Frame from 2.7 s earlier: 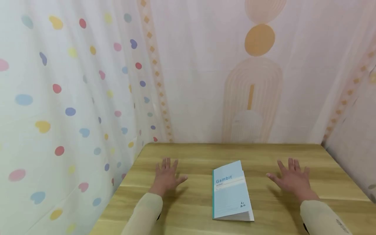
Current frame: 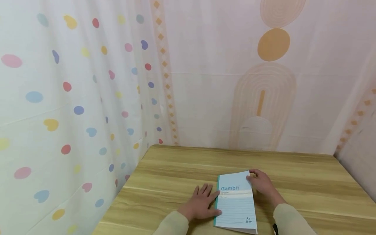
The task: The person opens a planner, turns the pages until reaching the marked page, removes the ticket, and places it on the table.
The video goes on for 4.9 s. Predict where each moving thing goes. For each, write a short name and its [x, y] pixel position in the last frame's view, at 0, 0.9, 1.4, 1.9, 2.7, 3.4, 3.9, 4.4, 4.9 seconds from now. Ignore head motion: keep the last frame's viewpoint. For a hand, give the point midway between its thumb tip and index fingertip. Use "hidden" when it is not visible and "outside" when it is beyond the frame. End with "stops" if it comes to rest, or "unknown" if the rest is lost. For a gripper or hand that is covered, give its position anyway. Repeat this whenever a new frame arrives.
light blue notebook planner: [236, 201] [235, 201] [236, 201] [233, 202] [223, 199] [228, 204] stops
left hand: [212, 199] [228, 187] [226, 172] [212, 166] [189, 176] [193, 194] stops
right hand: [239, 172] [231, 160] [231, 160] [228, 190] [235, 191] [241, 194] [244, 187] stops

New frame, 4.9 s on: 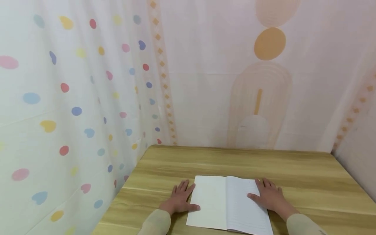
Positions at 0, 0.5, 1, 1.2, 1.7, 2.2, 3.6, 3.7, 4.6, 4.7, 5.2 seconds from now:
right hand: [243, 186] [241, 186] [239, 180] [238, 176] [235, 165] [223, 164] [222, 194] [227, 193] [244, 188] unknown

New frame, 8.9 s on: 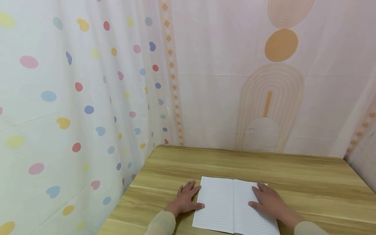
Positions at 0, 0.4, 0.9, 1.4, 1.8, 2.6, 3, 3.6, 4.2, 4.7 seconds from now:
right hand: [241, 195] [251, 190] [251, 190] [251, 191] [249, 191] [243, 173] [240, 164] [217, 196] [227, 195] [251, 190]

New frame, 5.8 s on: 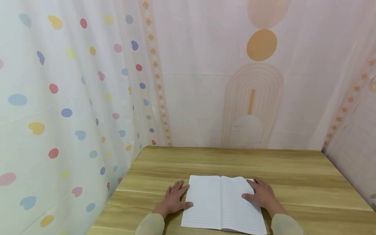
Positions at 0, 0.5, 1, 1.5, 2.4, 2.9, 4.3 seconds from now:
right hand: [236, 186] [237, 184] [238, 176] [230, 168] [204, 200] [221, 190] [236, 186]

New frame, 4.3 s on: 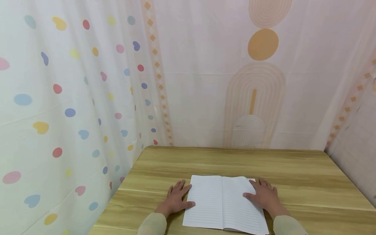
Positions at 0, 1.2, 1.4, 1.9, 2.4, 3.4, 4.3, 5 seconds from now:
right hand: [237, 186] [221, 166] [208, 184] [205, 198] [238, 186] [239, 186] [235, 174] [204, 189]

